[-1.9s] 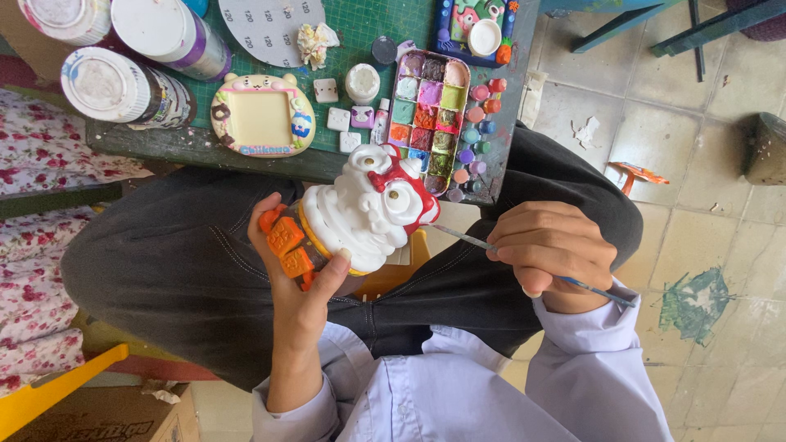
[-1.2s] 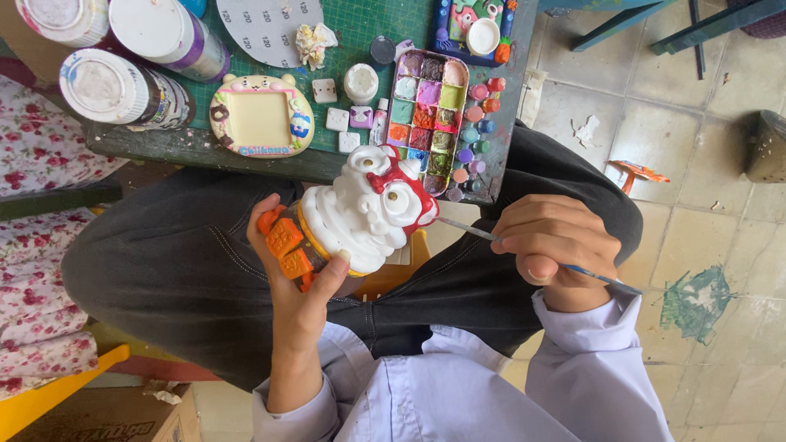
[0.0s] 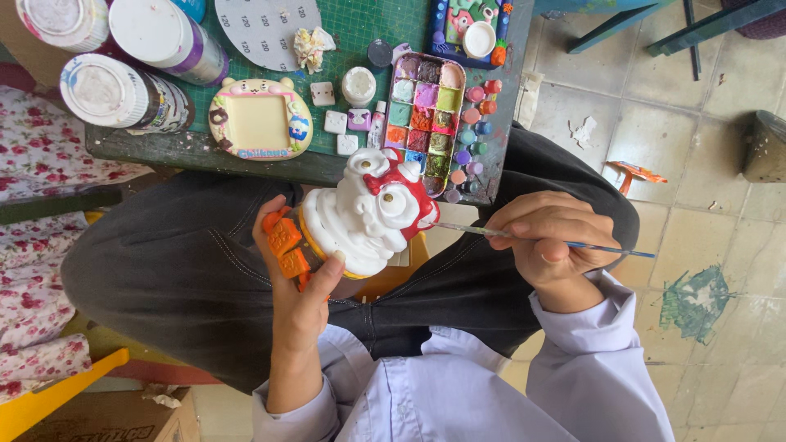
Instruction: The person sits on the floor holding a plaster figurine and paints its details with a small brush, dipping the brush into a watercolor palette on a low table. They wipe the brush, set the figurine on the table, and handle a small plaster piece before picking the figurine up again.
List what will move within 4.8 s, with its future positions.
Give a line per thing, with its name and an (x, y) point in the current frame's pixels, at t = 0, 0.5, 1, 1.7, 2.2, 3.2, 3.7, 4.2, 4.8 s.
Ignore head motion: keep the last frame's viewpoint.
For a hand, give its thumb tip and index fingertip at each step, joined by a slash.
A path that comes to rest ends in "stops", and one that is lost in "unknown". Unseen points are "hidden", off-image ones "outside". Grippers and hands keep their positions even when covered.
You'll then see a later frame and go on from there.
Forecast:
red, white and orange plaster figurine: (352, 221) (352, 219) (352, 220) (351, 222) (350, 222) (354, 238) (354, 242) stops
thin blue-handled paintbrush: (544, 239) (540, 240) (541, 241) (549, 236) (538, 243) (541, 227) (530, 244) (521, 249) (524, 241)
left hand: (338, 259)/(279, 200) (338, 259)/(279, 200) (338, 260)/(277, 199) (337, 262)/(277, 202) (337, 263)/(276, 202) (324, 267)/(301, 187) (323, 272)/(303, 191) stops
right hand: (556, 257)/(519, 227) (546, 257)/(513, 225) (547, 257)/(515, 227) (562, 242)/(526, 219) (549, 255)/(516, 227) (569, 218)/(525, 221) (535, 250)/(506, 244) (508, 251)/(494, 244) (507, 232)/(500, 238)

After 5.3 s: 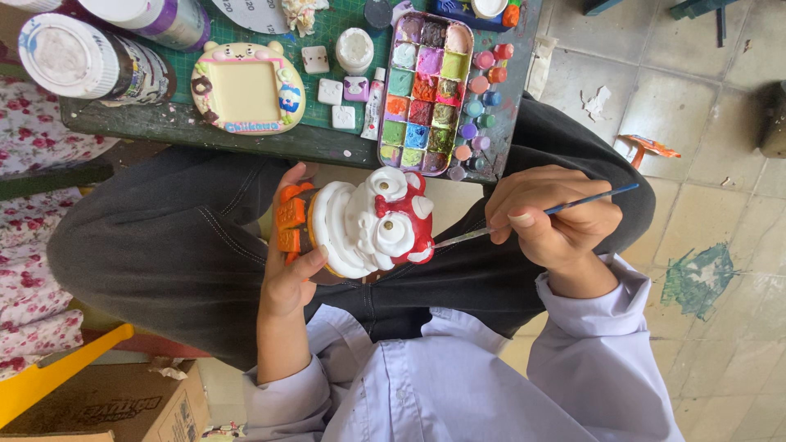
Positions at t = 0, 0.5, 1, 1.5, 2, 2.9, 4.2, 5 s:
red, white and orange plaster figurine: (354, 225) (353, 224) (353, 224) (349, 221) (347, 220) (337, 215) (335, 222) (313, 215)
thin blue-handled paintbrush: (534, 217) (552, 221) (541, 238) (540, 261) (529, 273) (562, 230) (521, 217) (520, 221)
left hand: (322, 256)/(299, 169) (322, 254)/(299, 168) (320, 253)/(299, 169) (317, 249)/(294, 167) (323, 249)/(291, 167) (314, 256)/(267, 164) (337, 270)/(242, 200) (306, 263)/(219, 191)
right hand: (519, 205)/(512, 216) (557, 215)/(526, 214) (541, 248)/(513, 229) (525, 281)/(508, 245) (508, 294)/(499, 255) (590, 245)/(543, 217) (522, 208)/(498, 203) (584, 225)/(532, 219)

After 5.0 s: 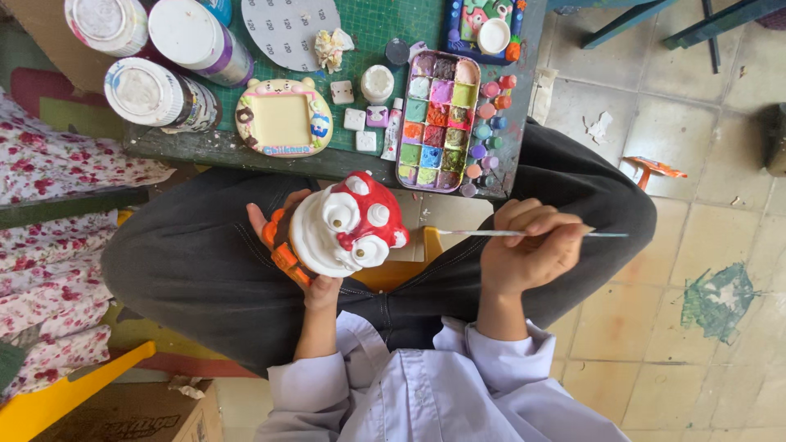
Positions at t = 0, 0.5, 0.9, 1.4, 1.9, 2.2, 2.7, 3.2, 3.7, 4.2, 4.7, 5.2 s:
red, white and orange plaster figurine: (335, 231) (345, 247) (344, 248) (344, 247) (342, 245) (342, 245) (338, 243) stops
thin blue-handled paintbrush: (528, 233) (516, 248) (517, 244) (513, 239) (509, 239) (514, 243) (510, 246) (508, 245) (506, 248) (506, 250) (499, 256) (502, 257)
left hand: (329, 274)/(251, 209) (344, 297)/(247, 232) (343, 296)/(246, 232) (344, 295)/(248, 230) (342, 295)/(246, 228) (342, 294)/(246, 229) (339, 293)/(244, 228) (339, 293)/(245, 229) (340, 292)/(244, 227) stops
right hand: (587, 235)/(539, 231) (549, 249)/(511, 246) (546, 244)/(508, 243) (542, 238)/(505, 238) (534, 236)/(500, 238) (544, 238)/(508, 240) (539, 246)/(503, 244) (529, 249)/(497, 241) (524, 253)/(493, 242) (521, 255)/(491, 245) stops

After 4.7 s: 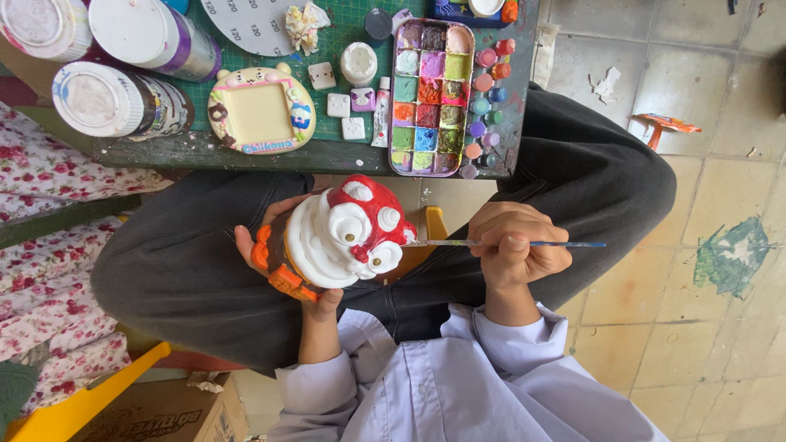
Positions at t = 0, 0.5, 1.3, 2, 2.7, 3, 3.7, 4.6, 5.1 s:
red, white and orange plaster figurine: (333, 237) (332, 235) (330, 233) (331, 230) (333, 230) (333, 233) (321, 235) (332, 260) (364, 231)
thin blue-handled paintbrush: (506, 243) (509, 244) (497, 250) (506, 245) (532, 224) (490, 178) (492, 240) (502, 273) (538, 160)
left hand: (340, 287)/(233, 231) (340, 286)/(233, 229) (338, 283)/(235, 224) (340, 280)/(236, 221) (342, 279)/(238, 225) (354, 274)/(236, 247) (336, 277)/(249, 253) (350, 306)/(252, 274) (331, 282)/(315, 210)
right hand: (521, 243)/(498, 234) (523, 243)/(496, 236) (504, 245)/(481, 242) (514, 242)/(489, 236) (573, 228)/(533, 217) (508, 195)/(493, 175) (490, 236)/(483, 229) (510, 281)/(501, 261) (523, 154)/(507, 141)

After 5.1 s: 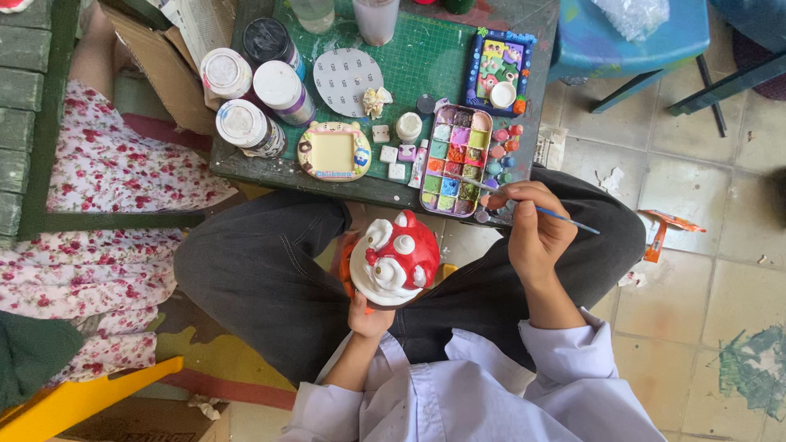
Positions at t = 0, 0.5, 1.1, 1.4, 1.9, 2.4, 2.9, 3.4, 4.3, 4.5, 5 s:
red, white and orange plaster figurine: (392, 259) (380, 262) stops
thin blue-handled paintbrush: (536, 207) (547, 231) (509, 293) (508, 293) (507, 293) (502, 291) (500, 284) (502, 291) stops
left hand: (358, 295)/(354, 238) (380, 302)/(319, 253) (389, 309)/(310, 275) stops
right hand: (524, 201)/(512, 192) (558, 229)/(537, 227) (498, 301)/(486, 284) (491, 300)/(481, 281) (485, 295)/(478, 279) (482, 291)/(477, 277) (488, 286)/(482, 275) (478, 290)/(476, 276) stops

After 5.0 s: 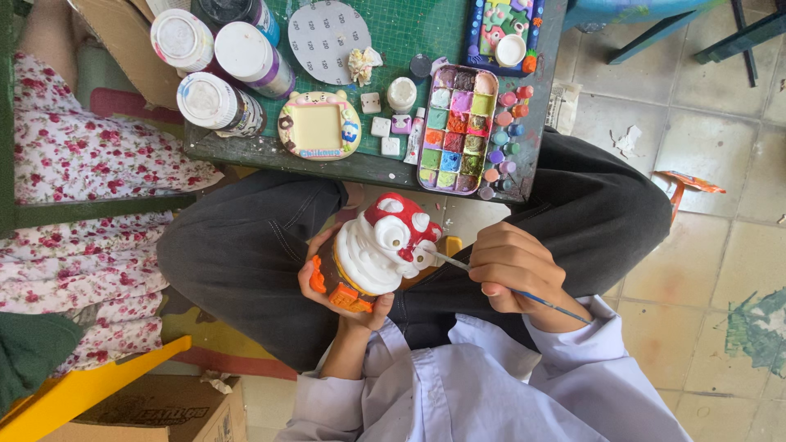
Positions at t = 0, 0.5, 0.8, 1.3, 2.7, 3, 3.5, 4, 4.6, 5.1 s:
thin blue-handled paintbrush: (505, 285) (523, 256) (512, 254) (511, 260) (509, 270) (526, 261) (497, 247) stops
left hand: (390, 293)/(305, 261) (390, 295)/(306, 261) (391, 295)/(308, 261) (391, 294)/(308, 261) (391, 293)/(309, 260) (391, 293)/(310, 257) (381, 275)/(314, 239) stops
right hand: (479, 283)/(477, 266) (507, 259)/(495, 243) (491, 257)/(484, 244) (491, 261)/(485, 246) (481, 275)/(478, 254) (501, 260)/(497, 244) (469, 239)/(469, 232) (461, 244)/(465, 234) stops

